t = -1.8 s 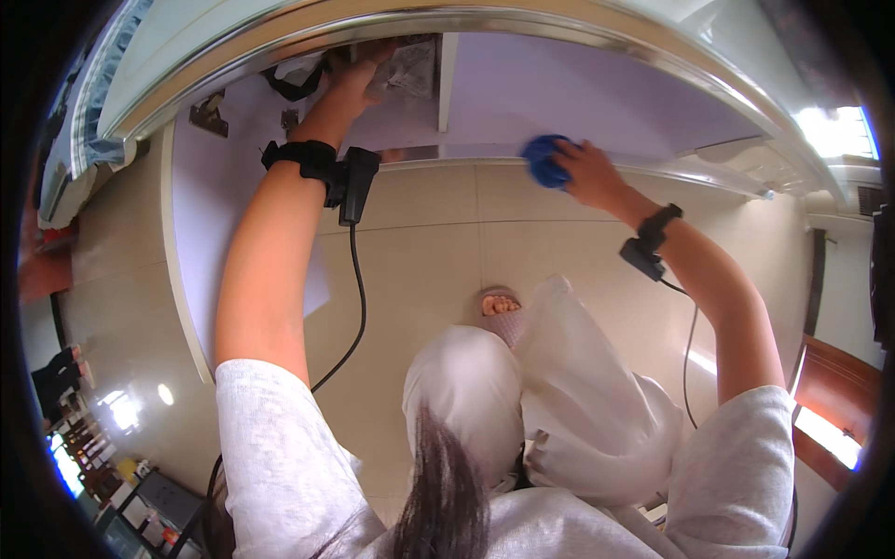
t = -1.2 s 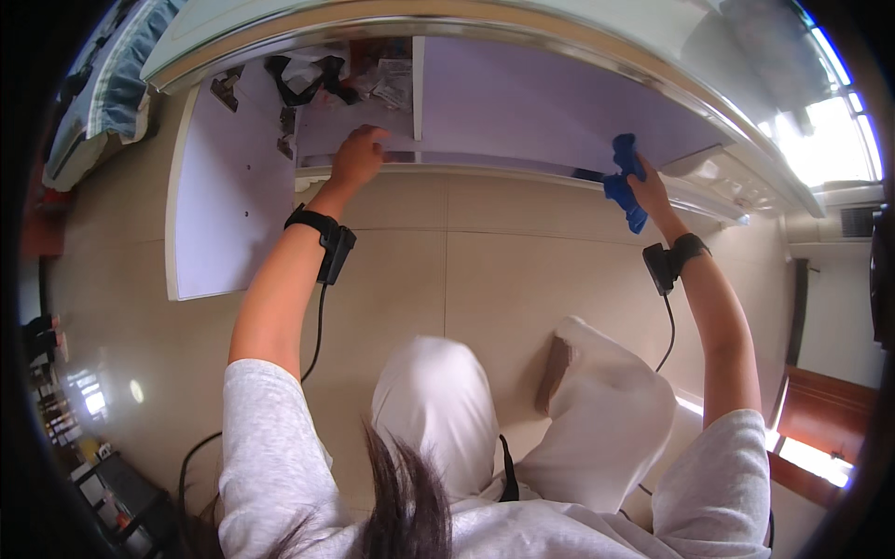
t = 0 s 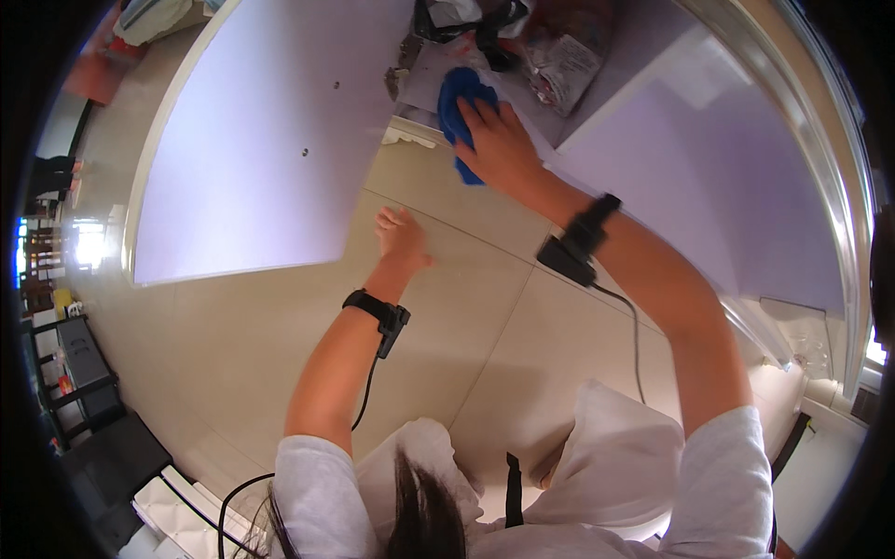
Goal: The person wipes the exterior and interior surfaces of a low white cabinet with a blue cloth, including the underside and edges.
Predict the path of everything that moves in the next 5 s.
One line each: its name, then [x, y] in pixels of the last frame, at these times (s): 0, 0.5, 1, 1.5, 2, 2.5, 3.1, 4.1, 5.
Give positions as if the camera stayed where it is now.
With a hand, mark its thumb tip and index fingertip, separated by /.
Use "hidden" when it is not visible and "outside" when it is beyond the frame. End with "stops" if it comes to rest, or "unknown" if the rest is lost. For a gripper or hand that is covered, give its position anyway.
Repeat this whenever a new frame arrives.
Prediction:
blue cloth: [461, 109] [453, 100] [449, 89] [474, 152] [718, 297] [579, 168] [712, 206] [642, 96] [595, 183]
left hand: [427, 267]/[399, 210] [433, 268]/[405, 211] [428, 264]/[399, 209] [415, 258]/[391, 207] [514, 231]/[508, 226] [512, 222]/[508, 217] [493, 172]/[490, 143] [493, 185]/[489, 149] [511, 176]/[507, 134]
right hand: [463, 144]/[464, 103] [433, 79]/[440, 62] [448, 78]/[450, 55] [499, 198]/[482, 157] [721, 312]/[737, 278] [587, 208]/[595, 168] [707, 234]/[727, 206] [631, 89]/[634, 66] [596, 204]/[614, 175]

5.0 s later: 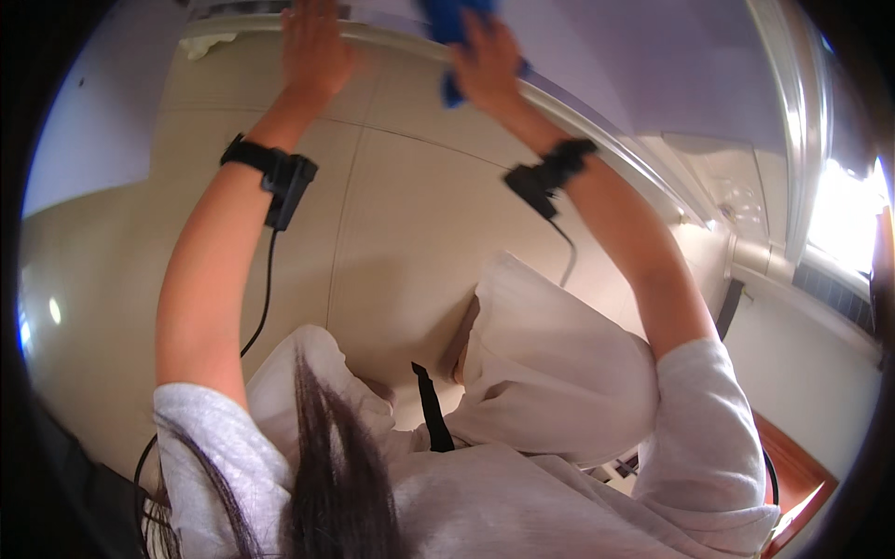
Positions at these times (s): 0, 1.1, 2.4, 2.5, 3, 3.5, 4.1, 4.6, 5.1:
blue cloth: [453, 28] [636, 160] [593, 70] stops
left hand: [347, 39]/outside [391, 55]/[420, 12] [489, 148]/[496, 133] [458, 121]/[458, 111] [485, 90]/[484, 90] [482, 81]/[485, 87] [482, 82]/[482, 94] [527, 97]/[521, 56] [526, 92]/[521, 29]
right hand: [457, 50]/[476, 16] [630, 189]/[644, 165] [601, 96]/[616, 80] stops

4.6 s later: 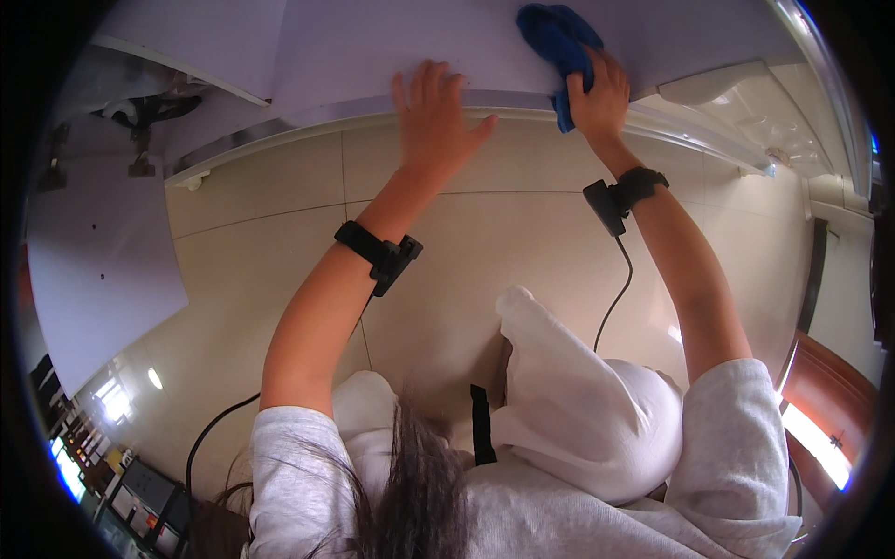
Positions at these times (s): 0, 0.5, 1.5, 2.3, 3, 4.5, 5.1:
blue cloth: [561, 45] [558, 46] [561, 45] hidden hidden [301, 136] [306, 105]
left hand: [493, 119]/[466, 82] [493, 112]/[450, 56] [493, 110]/[459, 60] [479, 110]/[461, 61] [481, 108]/[460, 59] [212, 153]/[202, 121] [237, 156]/[232, 141]

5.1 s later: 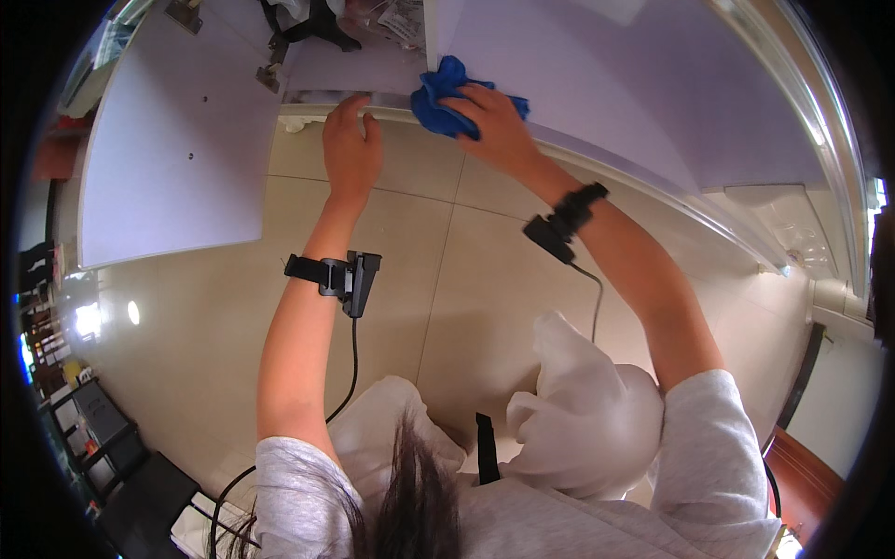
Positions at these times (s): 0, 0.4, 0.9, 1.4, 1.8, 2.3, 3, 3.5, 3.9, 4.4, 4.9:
blue cloth: [447, 101] [438, 124] [373, 88] [390, 67] [396, 118] [552, 154] [659, 149] [516, 54] [682, 69] [559, 17] [575, 128]
white cabinet door with ornate handle: [179, 143] [179, 143] [179, 143] [179, 143] [249, 109] [314, 88] [387, 10] [510, 21] stops
left hand: [365, 117]/[363, 101] [349, 131]/[350, 121] [342, 185]/[353, 186] [276, 207]/[286, 207] [213, 145]/[231, 139] [275, 74]/[281, 77] [362, 28]/[334, 40] [396, 102]/[396, 113] [406, 97]/[401, 124] [410, 94]/[400, 123] [430, 94]/[418, 111]
right hand: [467, 133]/[453, 101] [475, 155]/[438, 134] [381, 85]/[364, 63] [396, 63]/[385, 45] [428, 124]/[398, 107] [579, 172]/[556, 149] [649, 167]/[666, 139] [534, 71]/[529, 45] [677, 74]/[685, 69] [525, 1]/outside [598, 160]/[584, 135]

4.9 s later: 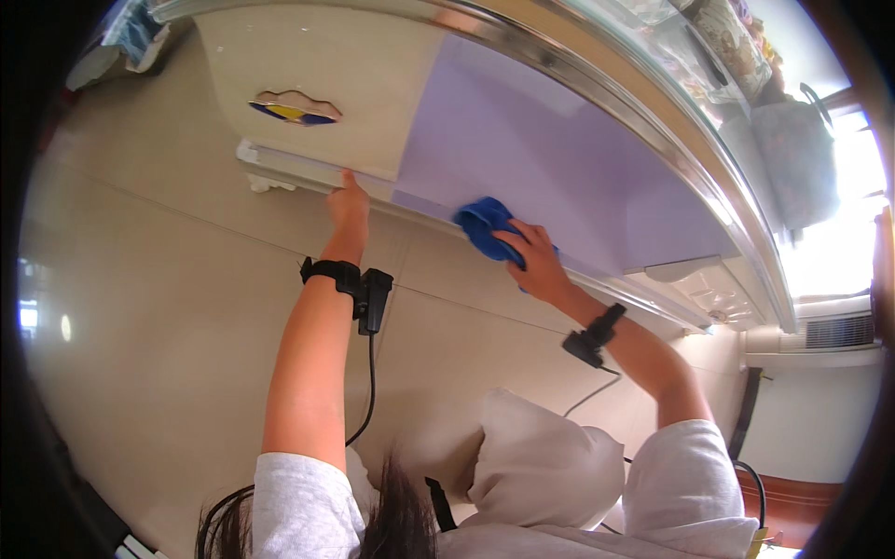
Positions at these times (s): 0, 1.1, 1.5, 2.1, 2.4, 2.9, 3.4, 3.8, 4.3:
blue cloth: [488, 228] [443, 196] [421, 194] [295, 166] [315, 159] [573, 274] [490, 208] [497, 196] [496, 194]
left hand: [351, 176]/[341, 191] [293, 156]/[282, 150] [296, 146]/[295, 149] [288, 123]/[293, 129] [292, 137]/[294, 138] [319, 144]/[312, 148] [351, 190]/[357, 179] [401, 187]/[409, 169] [388, 202]/[401, 174]
right hand: [510, 263]/[496, 236] [466, 209]/[442, 194] [447, 210]/[427, 182] [300, 181]/[282, 164] [323, 180]/[309, 164] [583, 294]/[589, 266] [488, 203]/[495, 184] [483, 200]/[489, 182] [481, 202]/[489, 183]

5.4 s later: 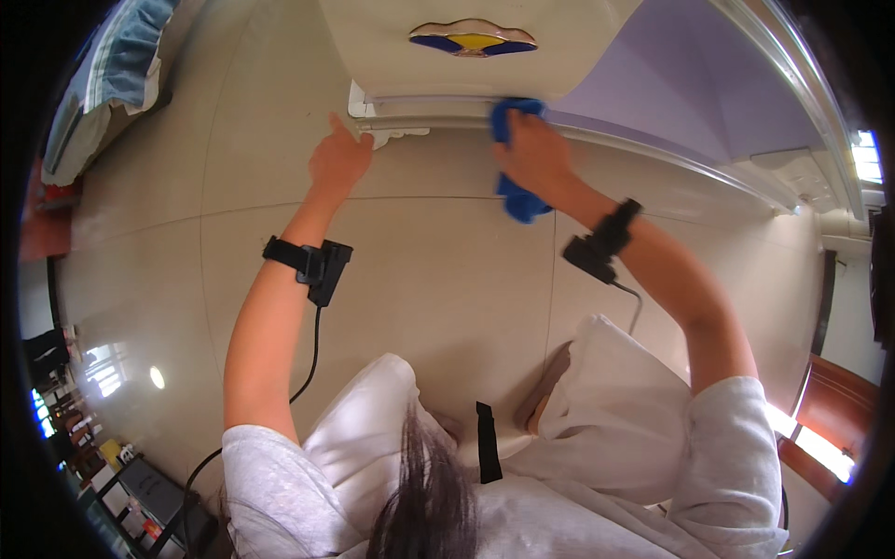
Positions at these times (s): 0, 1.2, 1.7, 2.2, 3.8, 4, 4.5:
blue cloth: [515, 151] [544, 150] [340, 132] [470, 133] [563, 160] [701, 191] [687, 211]
left hand: [366, 138]/[328, 115] [346, 145]/[342, 137] [329, 139]/[333, 136] [461, 129]/[464, 133] [404, 119]/[406, 129] [395, 120]/[398, 130] [396, 122]/[401, 135]
right hand: [497, 144]/[507, 123] [557, 163]/[567, 143] [350, 158]/[349, 138] [471, 157]/[473, 138] [593, 175]/[593, 150] [719, 186]/[724, 179] [701, 181]/[694, 189]

